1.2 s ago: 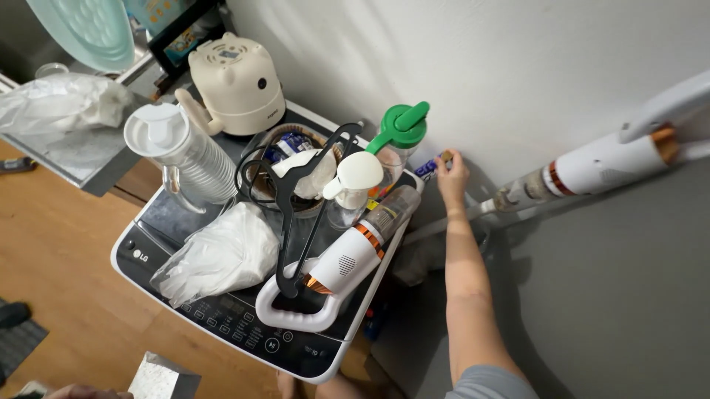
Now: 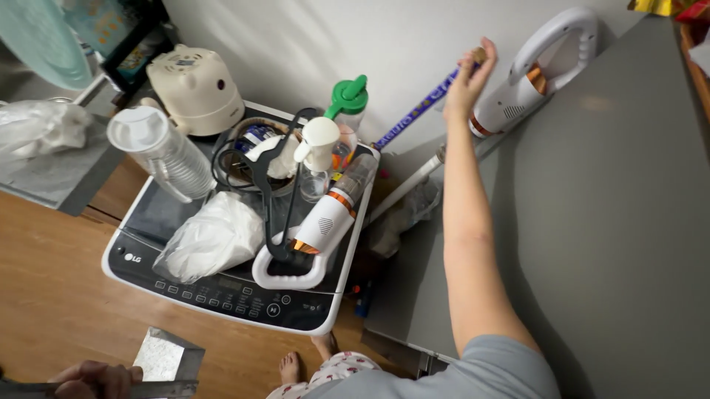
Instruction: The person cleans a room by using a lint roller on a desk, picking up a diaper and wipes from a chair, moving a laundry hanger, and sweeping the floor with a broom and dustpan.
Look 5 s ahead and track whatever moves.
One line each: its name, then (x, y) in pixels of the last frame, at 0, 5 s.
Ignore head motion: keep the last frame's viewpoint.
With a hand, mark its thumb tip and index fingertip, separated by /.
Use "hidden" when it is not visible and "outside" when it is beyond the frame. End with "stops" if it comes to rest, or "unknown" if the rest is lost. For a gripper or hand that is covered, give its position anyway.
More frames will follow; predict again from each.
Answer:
long-handled metal dustpan: (166, 364) (150, 368)
left hand: (65, 378)/(105, 366) (105, 364)/(125, 353)

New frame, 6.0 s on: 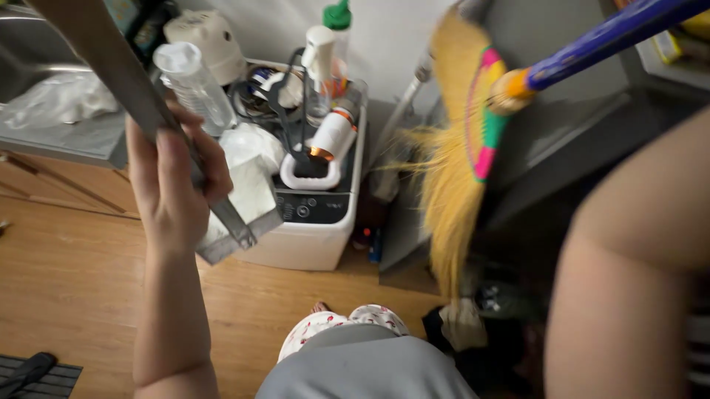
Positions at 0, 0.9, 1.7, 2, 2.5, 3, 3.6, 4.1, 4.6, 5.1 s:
straw broom with purple handle: (510, 91) (439, 306) (416, 218) (415, 201) (416, 197) (413, 196) (411, 190) (418, 197) (414, 197) (415, 190)
long-handled metal dustpan: (231, 208) (407, 183) (425, 83) (419, 92) (426, 126) (419, 143) (414, 150) (415, 160) (413, 132) hidden
left hand: (167, 131)/(191, 128) (447, 105)/(450, 106) (458, 57)/(459, 58) (459, 63)/(450, 61) (461, 90)/(452, 87) (445, 119)/(442, 117) (434, 131)/(432, 126) (426, 135)/(423, 128) (422, 136)/(411, 133) (409, 138)/(400, 139)
right hand: outside (500, 283)/(531, 261) (424, 185)/(435, 172) (420, 179)/(431, 164) (419, 179)/(430, 166) (416, 188)/(426, 176) (412, 192)/(422, 180) (419, 201)/(426, 191) (416, 196)/(426, 186) (419, 186)/(427, 177)

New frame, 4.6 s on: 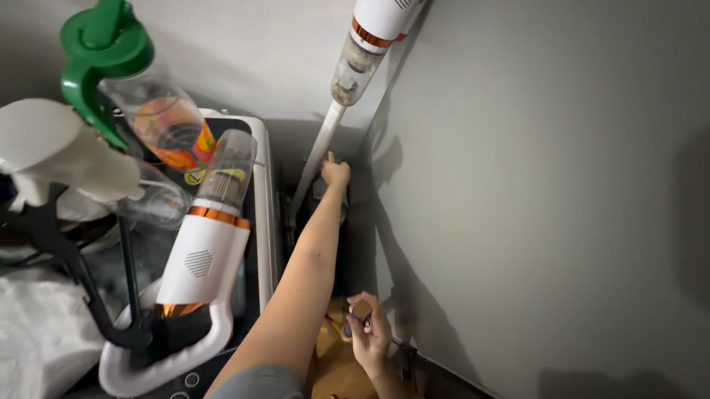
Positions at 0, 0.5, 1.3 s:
left hand: (343, 164)/(329, 160) (327, 172)/(315, 173) (324, 194)/(289, 184)

